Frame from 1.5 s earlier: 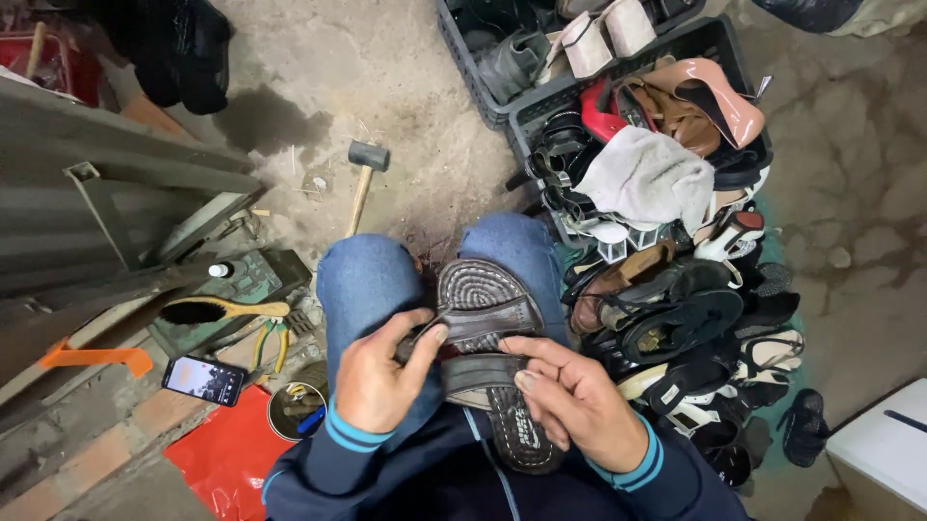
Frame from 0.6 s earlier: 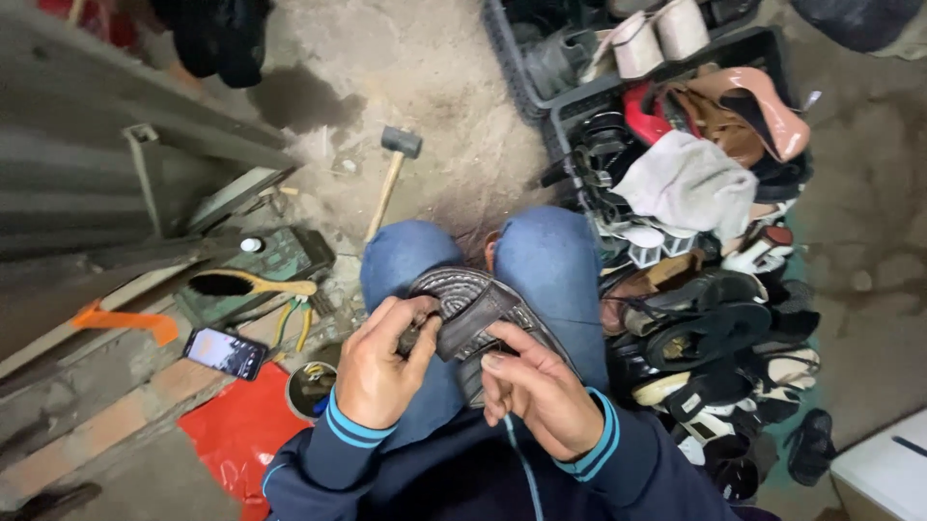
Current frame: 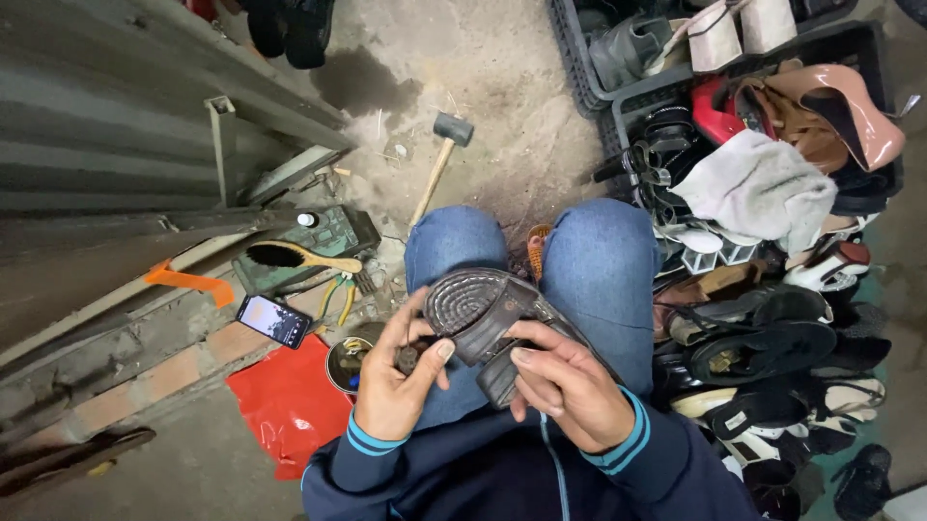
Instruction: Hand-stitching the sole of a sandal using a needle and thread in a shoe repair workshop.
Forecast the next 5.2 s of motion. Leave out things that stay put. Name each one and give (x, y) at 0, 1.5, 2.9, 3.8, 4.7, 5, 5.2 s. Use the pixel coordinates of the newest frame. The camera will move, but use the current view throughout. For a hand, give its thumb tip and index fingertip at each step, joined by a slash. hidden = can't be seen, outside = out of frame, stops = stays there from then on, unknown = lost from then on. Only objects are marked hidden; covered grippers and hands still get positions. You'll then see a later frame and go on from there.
dark brown slide sandal: (514, 336) (553, 335) (570, 350) (517, 381) (550, 387) stops
stitching awl: (410, 355) (398, 361) (438, 352) (440, 338) (481, 361) (498, 362) (509, 365)
left hand: (444, 345)/(425, 301) (439, 358)/(443, 363) (470, 346)/(481, 346) (464, 327)/(471, 334) (501, 341)/(510, 337) (517, 343)/(526, 345) (522, 348)/(528, 350)
right hand: (514, 352)/(492, 336) (504, 379)/(507, 350) (570, 351)/(588, 289) (541, 344)/(540, 296) (553, 329)/(556, 317) (632, 338)/(614, 355) (641, 345)/(652, 369)

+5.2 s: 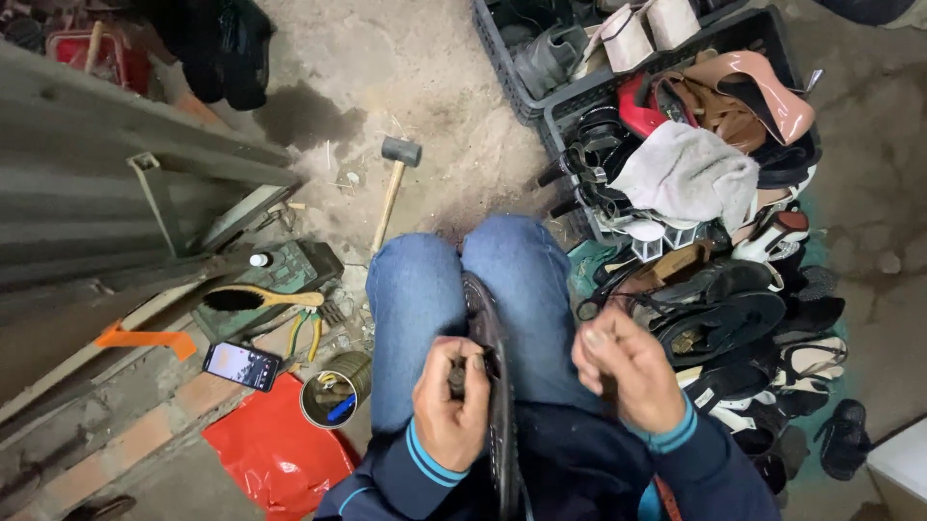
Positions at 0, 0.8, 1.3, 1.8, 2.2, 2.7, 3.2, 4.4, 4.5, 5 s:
dark brown slide sandal: (495, 388) (552, 372) (571, 361) (589, 348) (587, 346) (591, 345) (600, 341) (519, 324) (517, 326) (512, 335)
stitching awl: (458, 376) (442, 341) (495, 344) (502, 327) hidden hidden hidden hidden hidden hidden
left hand: (467, 358)/(476, 359) (463, 323)/(468, 318) (482, 383)/(489, 337) (497, 354)/(502, 314) (502, 370)/(513, 321) (510, 367)/(518, 318) (514, 367)/(520, 318) (454, 327)/(460, 324) (456, 327)/(461, 334) (455, 331)/(456, 336)
right hand: (583, 338)/(596, 360) (534, 413)/(592, 349) (551, 406)/(616, 343) (570, 400)/(629, 336) (566, 400)/(626, 341) (571, 398)/(630, 338) (578, 396)/(635, 334) (517, 366)/(506, 339) (519, 372)/(503, 345) (520, 389)/(498, 359)

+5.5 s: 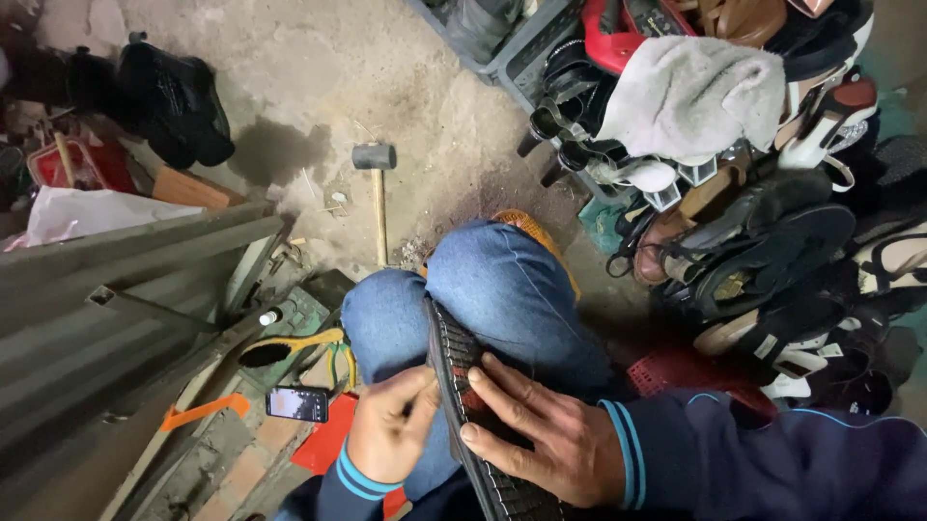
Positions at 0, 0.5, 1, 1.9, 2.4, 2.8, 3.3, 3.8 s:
dark brown slide sandal: (463, 408) (463, 418) (468, 426) (488, 405) (482, 424) (479, 423) (471, 422) (469, 428)
stitching awl: hidden (462, 356) (455, 364) (468, 342) (429, 392) (401, 428) (368, 469) (417, 402)
thin black thread: (521, 355) (521, 355) (521, 355) (486, 352) hidden hidden hidden (439, 381)
left hand: (446, 389)/(454, 390) (434, 394)/(436, 390) (435, 403)/(437, 380) (447, 377)/(444, 381) (452, 381)/(448, 383) (459, 392)/(443, 391) (397, 452)/(372, 488) (427, 394)/(417, 369)
right hand: (507, 460)/(464, 437) (601, 322)/(603, 300) (503, 406)/(502, 403) (506, 348)/(476, 315) (548, 347)/(442, 347) (542, 334)/(429, 359) (498, 351)/(416, 351) (496, 468)/(457, 498)

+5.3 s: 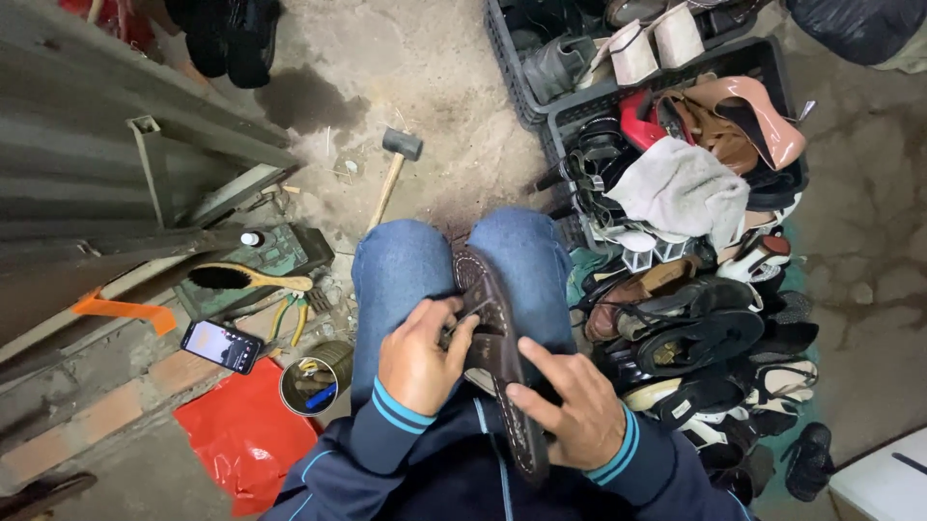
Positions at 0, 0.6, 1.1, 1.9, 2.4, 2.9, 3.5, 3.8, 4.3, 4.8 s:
dark brown slide sandal: (500, 362) (474, 373) (474, 373) (491, 363) (507, 352) (492, 371) (497, 369) (549, 361) (573, 349) (597, 346)
stitching awl: (449, 333) (429, 337) (440, 349) (466, 325) (462, 332) (445, 345) (405, 355) (389, 351) (491, 354) (511, 338)
thin black thread: hidden (527, 369) hidden hidden hidden (560, 303) (533, 301) stops
left hand: (470, 319)/(459, 304) (448, 322)/(445, 321) (460, 334)/(461, 314) (471, 323)/(471, 306) (477, 324)/(470, 328) (458, 336)/(439, 358) (437, 344)/(418, 360) (417, 348)/(404, 322) (479, 389)/(488, 349) (504, 372)/(507, 336)
right hand: (516, 427)/(515, 384) (585, 317)/(604, 351) (572, 300)/(574, 331) (496, 388)/(508, 339) (529, 370)/(525, 355) (610, 300)/(620, 333) (520, 399)/(510, 395) (554, 400)/(589, 346) (601, 390)/(638, 339) (634, 387)/(671, 338)

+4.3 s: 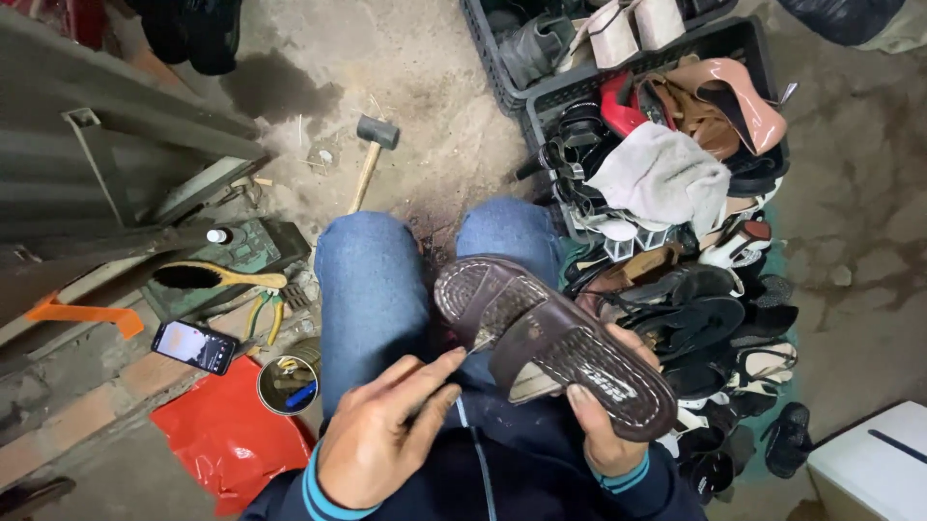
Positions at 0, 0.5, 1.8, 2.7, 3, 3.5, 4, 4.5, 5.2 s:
dark brown slide sandal: (550, 344) (574, 341) (553, 359) (482, 366) (442, 360) (425, 348) (417, 372) (435, 380) (446, 373)
stitching awl: (463, 356) (484, 338) (489, 331) hidden hidden (448, 299) (452, 304) (456, 304) (456, 297)
thin black thread: (508, 297) (508, 297) (508, 297) (508, 297) (508, 297) (508, 297) (508, 297) (488, 308) (470, 306)
left hand: (451, 393)/(460, 351) (477, 374)/(480, 336) (488, 347)/(485, 323) (461, 325)/(464, 328) (411, 318)/(413, 321) (416, 318)/(401, 323) (426, 322)/(404, 329) (410, 328)/(405, 338) (428, 323)/(425, 313)
right hand: (579, 387)/(615, 333) (612, 383)/(648, 331) (553, 395)/(599, 341) (528, 407)/(497, 376) (489, 406)/(453, 378) (489, 394)/(449, 378) (532, 298)/(547, 278) (517, 358)/(513, 366) (483, 317)/(473, 293)

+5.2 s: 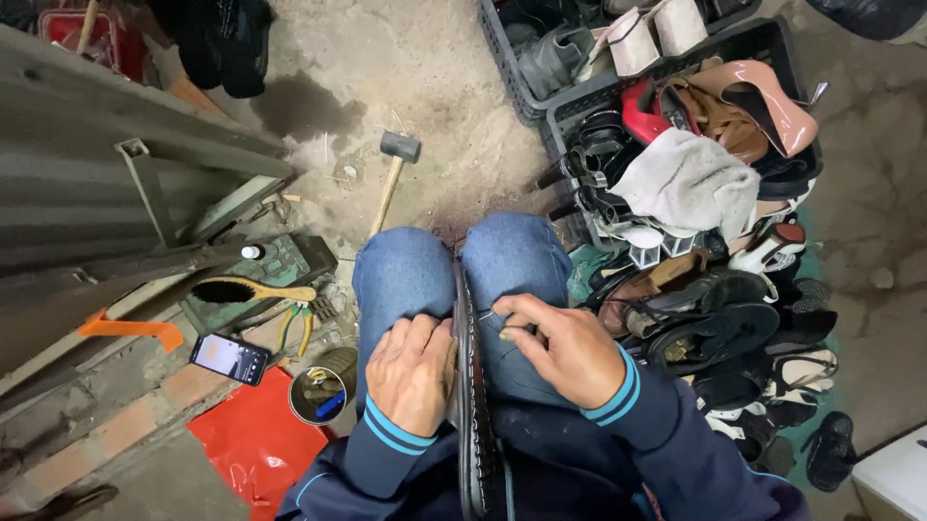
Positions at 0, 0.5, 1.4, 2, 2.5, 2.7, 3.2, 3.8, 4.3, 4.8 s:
dark brown slide sandal: (472, 388) (471, 389) (456, 379) (478, 389) (478, 389) (487, 395) (492, 379) (502, 379) (503, 377) (520, 364)
stitching awl: (482, 314) (484, 317) (391, 376) (372, 387) (381, 388) (372, 387) (416, 383) (407, 388) (449, 359) (472, 359)
thin black thread: (495, 321) (511, 347) hidden hidden (437, 334) (447, 331) hidden hidden hidden hidden
left hand: (456, 340)/(452, 330) (461, 343)/(445, 355) (417, 372)/(374, 400) (401, 367)/(371, 403) (411, 369)/(380, 401) (410, 372)/(380, 393) (442, 360)/(443, 373) (443, 369)/(423, 379) (437, 368)/(446, 332) (453, 360)/(461, 332)
right hand: (509, 333)/(499, 309) (530, 322)/(513, 283) (492, 328)/(441, 290) (479, 331)/(466, 283) (426, 338)/(436, 342) (436, 338)/(444, 337) (466, 351)/(450, 269) (495, 338)/(500, 281) (497, 335)/(551, 357) (511, 315)/(564, 337)

